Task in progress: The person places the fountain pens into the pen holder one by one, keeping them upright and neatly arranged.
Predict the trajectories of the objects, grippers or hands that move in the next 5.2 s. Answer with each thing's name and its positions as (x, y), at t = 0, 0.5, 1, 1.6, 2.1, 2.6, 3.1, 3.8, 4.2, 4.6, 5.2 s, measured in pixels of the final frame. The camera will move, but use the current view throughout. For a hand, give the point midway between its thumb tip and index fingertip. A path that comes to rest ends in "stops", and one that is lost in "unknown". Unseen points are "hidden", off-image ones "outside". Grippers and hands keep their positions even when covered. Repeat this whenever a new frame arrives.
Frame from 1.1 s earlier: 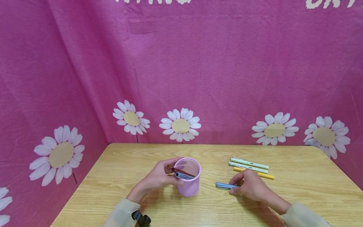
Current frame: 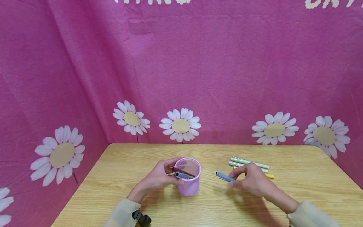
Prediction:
blue fountain pen: (231, 180) (228, 179) (224, 173) (215, 162) (205, 154) (197, 148) (191, 150) (186, 158) (185, 161) (184, 165) (180, 169)
right hand: (229, 179) (224, 177) (219, 168) (212, 158) (204, 150) (198, 146) (192, 147) (187, 153) (186, 156) (184, 159) (198, 158)

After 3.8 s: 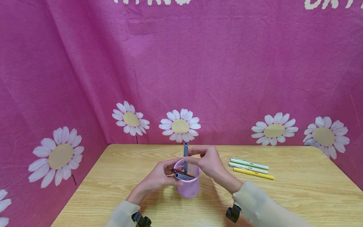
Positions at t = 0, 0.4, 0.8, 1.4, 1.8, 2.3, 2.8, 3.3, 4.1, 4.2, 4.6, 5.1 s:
blue fountain pen: (186, 159) (184, 162) (184, 166) (180, 170) stops
right hand: (187, 154) (185, 157) (184, 160) (198, 159) (214, 159) (225, 162) (235, 167) (244, 172) (250, 172) stops

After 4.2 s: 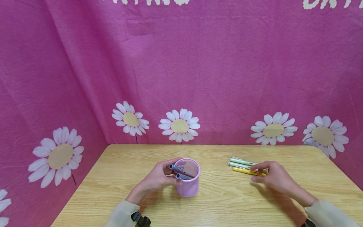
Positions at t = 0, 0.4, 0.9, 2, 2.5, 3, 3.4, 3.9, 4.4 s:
yellow fountain pen: (253, 173) (252, 173) (251, 174) (247, 179) (245, 180) (241, 183) (241, 183) (240, 183) (236, 186)
right hand: (249, 171) (249, 171) (248, 172) (243, 177) (241, 178) (237, 180) (236, 180) (234, 181) (232, 184)

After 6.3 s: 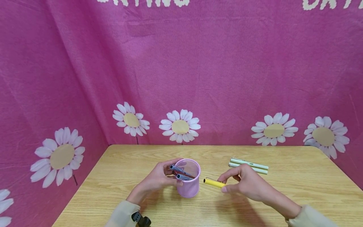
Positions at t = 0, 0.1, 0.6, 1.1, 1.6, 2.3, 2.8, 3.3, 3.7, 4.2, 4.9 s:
yellow fountain pen: (223, 185) (222, 185) (215, 177) (208, 170) (200, 161) (191, 156) (189, 159) (190, 160) (190, 163) (186, 174) (186, 174)
right hand: (220, 183) (219, 182) (212, 175) (206, 167) (200, 158) (192, 152) (191, 154) (191, 155) (190, 158) (198, 160) (223, 171)

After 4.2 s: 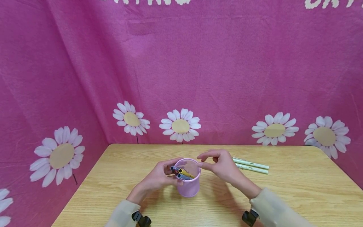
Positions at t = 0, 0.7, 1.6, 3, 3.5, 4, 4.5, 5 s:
pale green fountain pen: (249, 168) (249, 168) (249, 168) (247, 178) (245, 182) (245, 182) stops
right hand: (199, 160) (224, 170) (241, 170) (241, 175) (238, 178) (239, 179) (236, 181) (236, 181)

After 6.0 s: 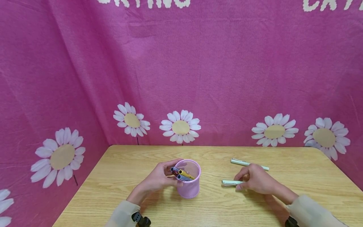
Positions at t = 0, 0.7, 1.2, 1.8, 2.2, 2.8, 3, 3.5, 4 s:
pale green fountain pen: (240, 183) (239, 183) (240, 181) (239, 181) (240, 180) (237, 179) (237, 179) (236, 179) (232, 179)
right hand: (234, 183) (234, 182) (234, 181) (234, 180) (234, 178) (232, 176) (232, 176) (232, 175) (229, 175)

